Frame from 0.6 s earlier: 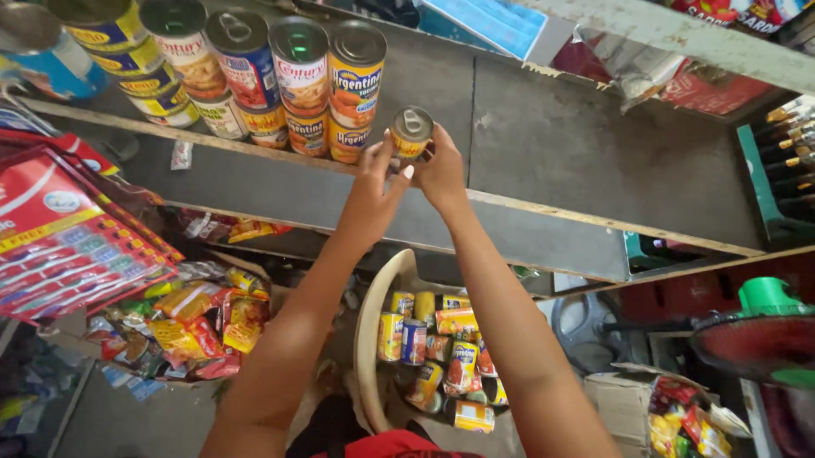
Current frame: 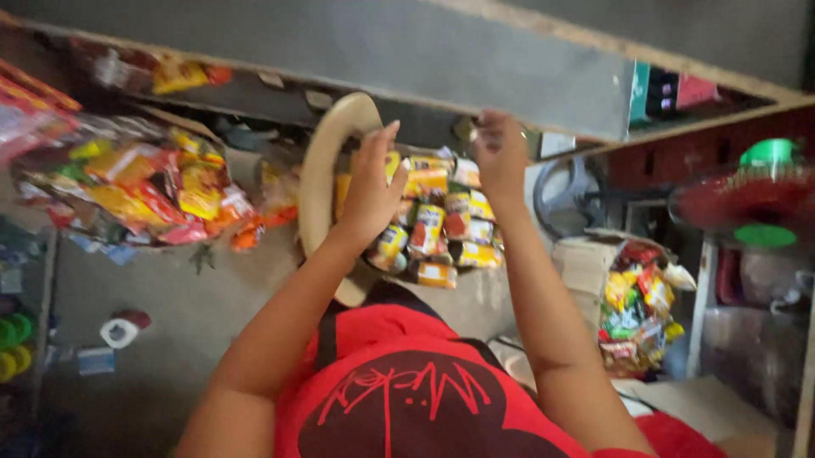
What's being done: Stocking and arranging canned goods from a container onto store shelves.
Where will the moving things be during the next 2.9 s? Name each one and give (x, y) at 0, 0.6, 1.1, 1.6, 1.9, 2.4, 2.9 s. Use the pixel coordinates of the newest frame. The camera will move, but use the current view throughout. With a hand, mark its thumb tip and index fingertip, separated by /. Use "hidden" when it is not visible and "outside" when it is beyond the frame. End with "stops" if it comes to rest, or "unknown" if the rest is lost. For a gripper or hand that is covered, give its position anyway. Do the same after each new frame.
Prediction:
yellow and red Argentina can: (427, 229) (444, 237) (455, 229) outside outside outside outside
left hand: (403, 168)/(396, 128) (438, 252)/(422, 248) (443, 248)/(427, 244) (432, 3)/outside outside outside outside
right hand: (478, 140)/(484, 118) (443, 257)/(442, 261) (458, 243)/(455, 247) outside outside outside outside

